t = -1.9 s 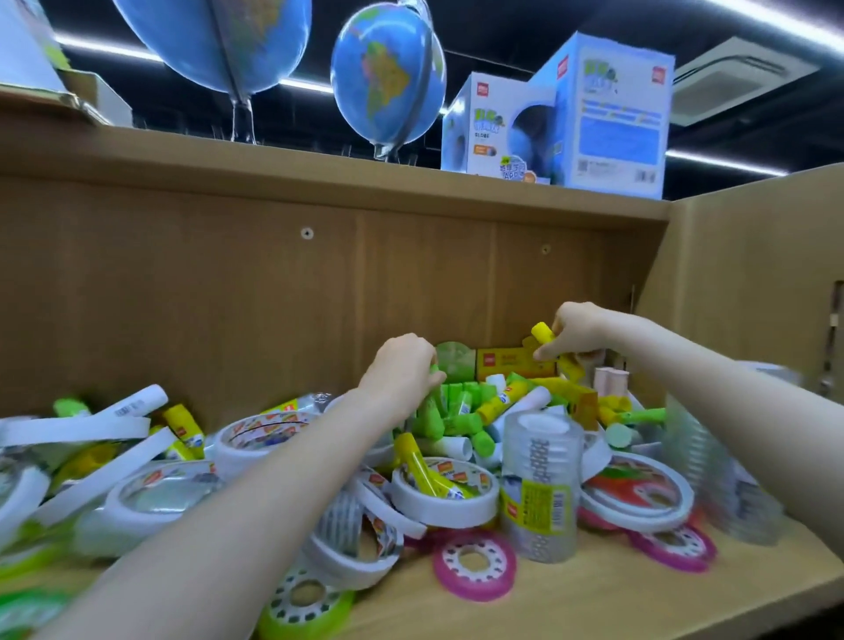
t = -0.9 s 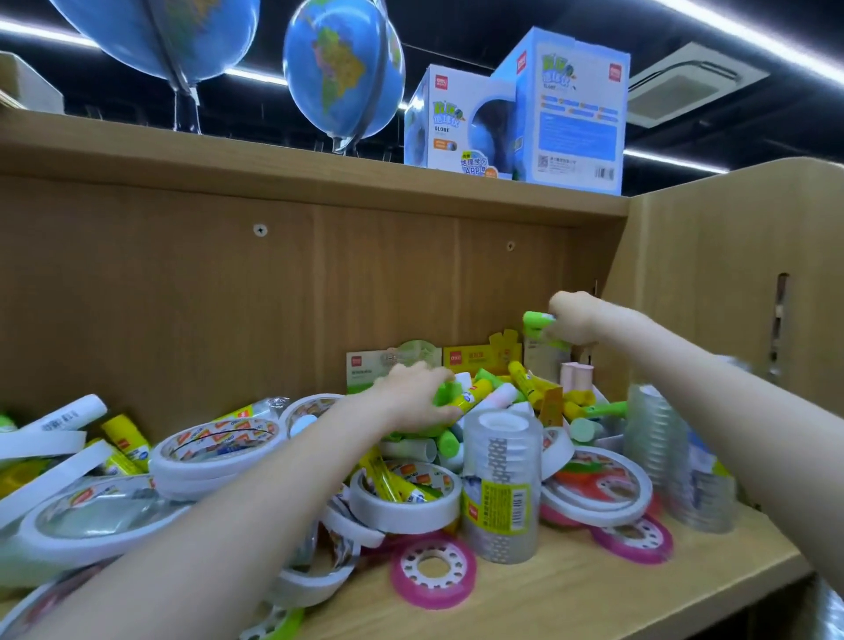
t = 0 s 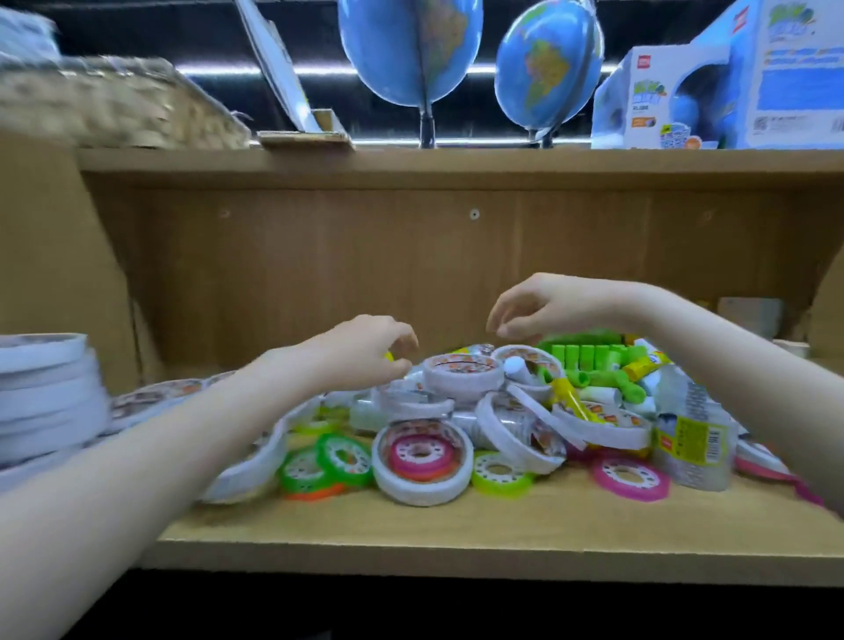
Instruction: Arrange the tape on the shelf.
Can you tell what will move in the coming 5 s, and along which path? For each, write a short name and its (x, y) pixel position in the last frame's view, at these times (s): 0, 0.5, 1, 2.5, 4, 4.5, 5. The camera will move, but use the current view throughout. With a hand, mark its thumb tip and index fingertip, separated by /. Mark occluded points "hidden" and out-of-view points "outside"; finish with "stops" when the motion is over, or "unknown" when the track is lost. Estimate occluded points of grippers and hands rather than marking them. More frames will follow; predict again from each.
white tape roll: (248, 465) (227, 448) (208, 379) (174, 419) stops
white tape roll: hidden hidden (304, 349) (197, 303) (152, 336) stops
pair of white tape rolls: hidden hidden (304, 376) (304, 376) (326, 379) (279, 304) (214, 362)
left hand: (410, 358)/(417, 348) (229, 466)/(250, 427) (194, 435)/(188, 382) (169, 391)/(177, 378) (288, 420)/(301, 393) (258, 432)/(263, 402) (247, 425)/(236, 419)
right hand: (496, 332)/(486, 336) (318, 410)/(295, 383) (293, 368)/(288, 370) (217, 306)/(219, 294) (374, 377)/(353, 371) (327, 316)/(321, 318) (238, 369)/(225, 359)

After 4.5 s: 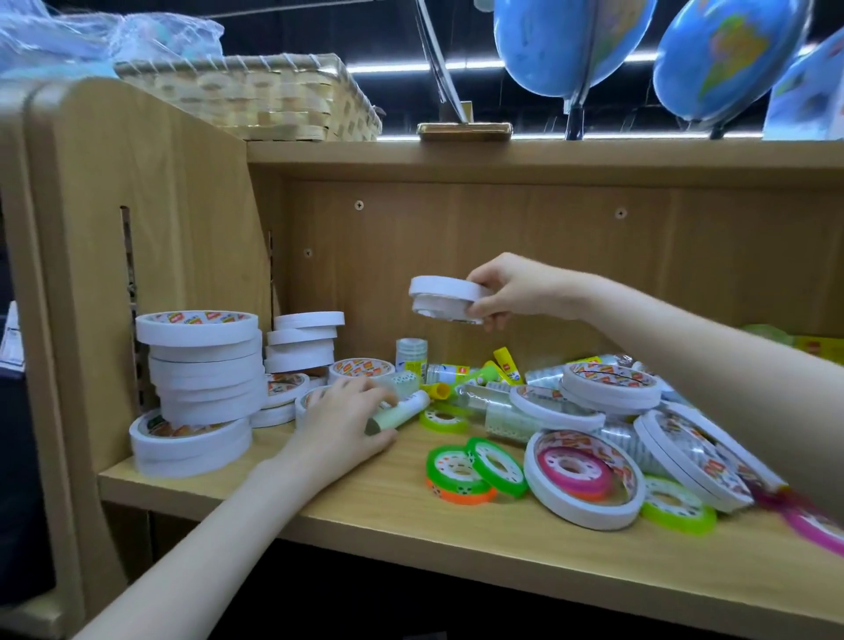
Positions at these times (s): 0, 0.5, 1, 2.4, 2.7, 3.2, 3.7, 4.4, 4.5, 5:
pale green glue stick: (398, 413) (392, 412) (394, 410) (429, 337) (427, 346) (485, 295) (791, 325) hidden hidden hidden
bunch of green and yellow glue sticks: (481, 377) (481, 377) (429, 387) (494, 363) (492, 359) (654, 282) outside outside outside outside
pair of white tape rolls: (446, 298) (361, 349) (365, 346) (365, 346) (365, 346) (365, 346) hidden hidden hidden hidden
left hand: (401, 423)/(403, 393) (395, 414)/(384, 407) (389, 410)/(381, 396) (447, 332)/(432, 344) (446, 337)/(428, 351) (507, 293)/(492, 289) (800, 332)/(796, 312) (785, 370)/(786, 341) (797, 378)/(798, 350) (808, 381)/(806, 355)
right hand: (474, 313)/(471, 314) (375, 358)/(361, 347) (431, 392)/(436, 380) (485, 385)/(483, 369) (478, 381)/(480, 364) (614, 277)/(628, 272) outside outside outside outside

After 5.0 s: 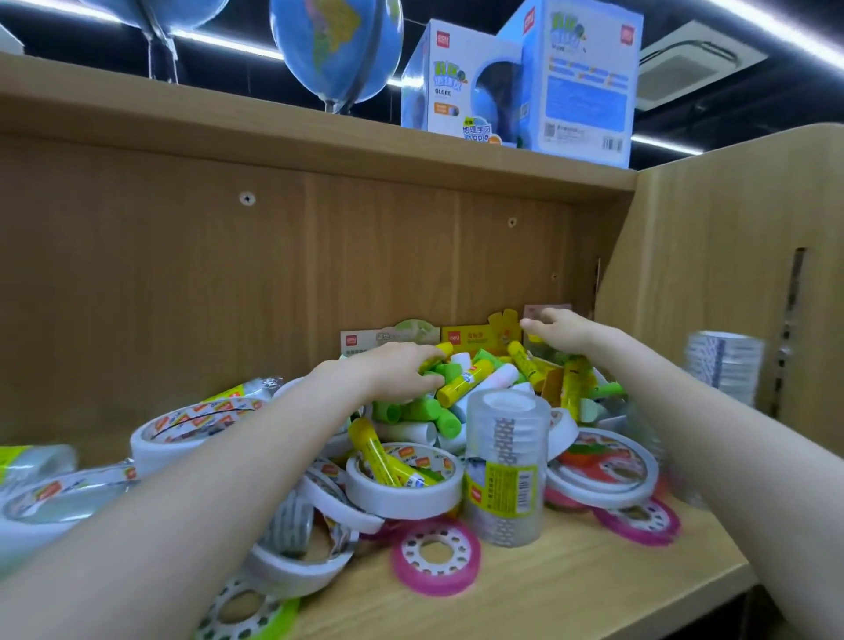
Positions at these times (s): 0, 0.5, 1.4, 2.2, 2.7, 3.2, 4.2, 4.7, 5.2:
white tape roll: (561, 433) (561, 433) (556, 438) (576, 430) (592, 457) (593, 457) (578, 446) (587, 476) (587, 476)
bunch of thin white tape rolls: (600, 467) (600, 467) (600, 467) (600, 467) (617, 477) (627, 457) (612, 346) (599, 372) (299, 468)
left hand: (443, 375)/(447, 346) (432, 363)/(435, 346) (486, 479)/(458, 385) (527, 456)/(481, 381) (533, 466)/(600, 413) (524, 527)/(544, 496) (554, 498)/(565, 461) (469, 555)/(505, 504) (47, 552)/(97, 464)
right hand: (519, 319)/(539, 312) (528, 311)/(517, 316) (560, 444)/(544, 423) (607, 434)/(589, 417) (632, 521)/(585, 452) (639, 485)/(630, 435) (632, 363)/(620, 324) (629, 401)/(611, 369) (290, 469)/(270, 460)

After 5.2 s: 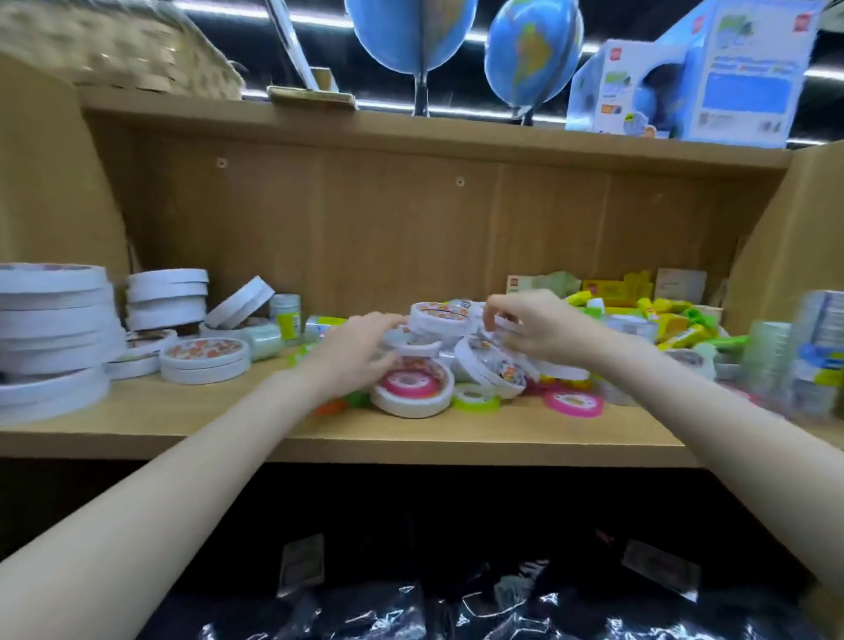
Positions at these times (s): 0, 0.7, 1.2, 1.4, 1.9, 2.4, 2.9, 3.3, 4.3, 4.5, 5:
bunch of thin white tape rolls: (496, 340) (502, 330) (485, 285) (453, 275) (311, 275) (272, 262) (164, 246) (167, 255) stops
bunch of white tape rolls: (439, 321) (428, 320) (391, 273) (339, 273) (207, 323) (200, 326) (175, 312) (170, 312) (164, 307) stops
opened sleeve of pale clear tape: (362, 355) (362, 355) (362, 355) (362, 355) (362, 355) (362, 355) (362, 355) (362, 355) (353, 294) (343, 304) (329, 316)
green and orange tape rolls: (330, 391) (330, 391) (330, 391) (330, 391) (330, 391) (330, 391) (330, 391) (330, 391) (311, 379) (285, 358) (294, 347)
small tape pack with yellow label: hidden hidden hidden hidden hidden hidden hidden hidden (356, 340) (364, 338) (380, 334)
left hand: (400, 347)/(409, 318) (420, 352)/(406, 326) (388, 272)/(379, 270) (319, 274)/(319, 266) (158, 362)/(182, 336) (188, 366)/(191, 334) (166, 352)/(185, 321) (155, 359)/(177, 335) (336, 399)/(339, 372) (304, 371)/(299, 352) (360, 345)/(319, 295)
right hand: (502, 331)/(491, 326) (500, 337)/(498, 296) (491, 281)/(502, 247) (457, 271)/(467, 237) (306, 285)/(310, 239) (264, 283)/(254, 235) (171, 251)/(166, 218) (238, 247)/(216, 226) (349, 293)/(365, 273) (344, 305)/(354, 281) (383, 354)/(371, 322)

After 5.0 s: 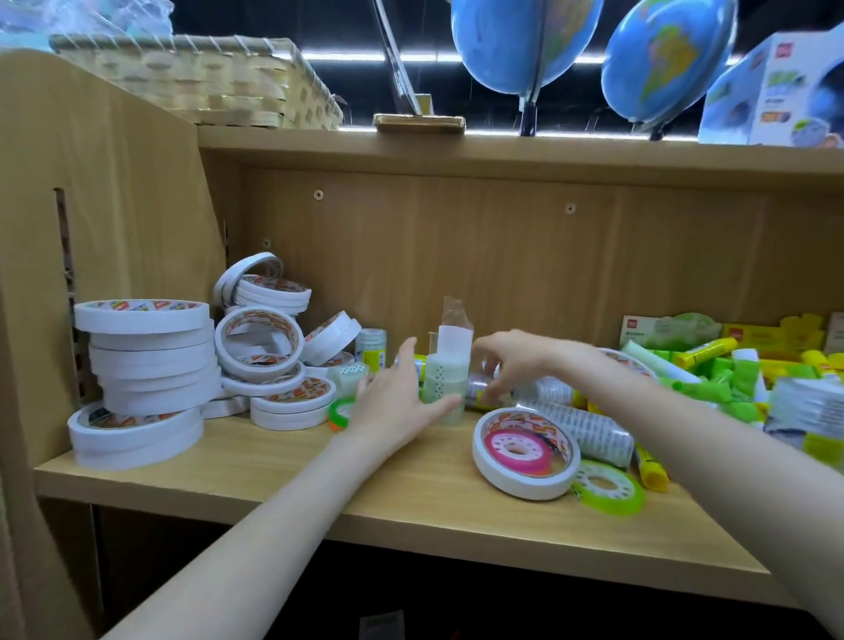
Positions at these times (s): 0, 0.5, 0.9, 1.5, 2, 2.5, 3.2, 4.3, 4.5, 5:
opened sleeve of pale clear tape: (447, 375) (434, 369) (461, 359) stops
small tape pack with yellow label: (483, 383) (481, 338) (467, 362) hidden hidden hidden hidden hidden hidden hidden
pair of large thin white tape rolls: (525, 453) (525, 453) (525, 453) (525, 453) (484, 432) (482, 414) (502, 370) (473, 332) (368, 297) (269, 275)
pink tape roll: (517, 449) (517, 449) (517, 449) (517, 449) (517, 449) (484, 422) (502, 382) (451, 429) stops
left hand: (460, 394)/(413, 334) (449, 384)/(415, 347) (435, 394)/(403, 371) (400, 381)/(379, 368) (374, 385)/(379, 353) (405, 342)/(416, 333) (418, 398)/(424, 378) (363, 408)/(363, 391) (299, 419)/(282, 395) (303, 412)/(292, 376)
right hand: (481, 404)/(465, 364) (470, 349)/(488, 298) (468, 381)/(467, 318) (547, 491)/(498, 431) (491, 464)/(489, 440) (487, 450)/(477, 428) (512, 372)/(505, 375) (466, 328)/(487, 343) (383, 305)/(402, 313) (279, 285)/(292, 262)

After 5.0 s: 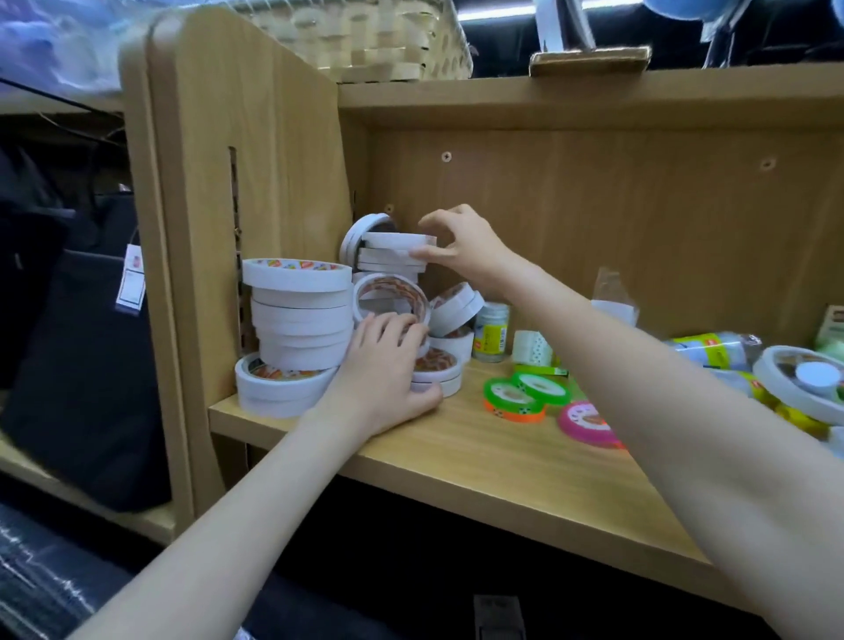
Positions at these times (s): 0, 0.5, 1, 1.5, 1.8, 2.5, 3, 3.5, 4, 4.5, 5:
pink tape roll: (591, 422) (591, 422) (591, 422) (599, 422) (612, 430) (598, 425) (587, 421) stops
long sleeve of clear tape rolls: (746, 441) (746, 441) (746, 441) (718, 342) (666, 359) stops
wide white tape roll: outside outside outside outside outside outside outside outside outside (567, 312) (468, 276)
lime green tape roll: (819, 529) (819, 529) (819, 529) (819, 529) (819, 529) (819, 529) (819, 529) (825, 527) (749, 478) stops
left hand: (436, 384)/(419, 346) (439, 382)/(425, 333) (586, 385)/(571, 354) (636, 438)/(645, 397) (655, 449)/(644, 436) (672, 424)/(670, 394) (761, 425)/(750, 390) outside (784, 463)/(763, 445) (425, 394)/(412, 387) (403, 371)/(398, 356)
right hand: (410, 252)/(420, 229) (452, 253)/(453, 225) (752, 419)/(738, 400) (729, 361)/(731, 316) (653, 362)/(677, 310) outside outside outside outside (543, 331)/(539, 314) (499, 279)/(476, 262)

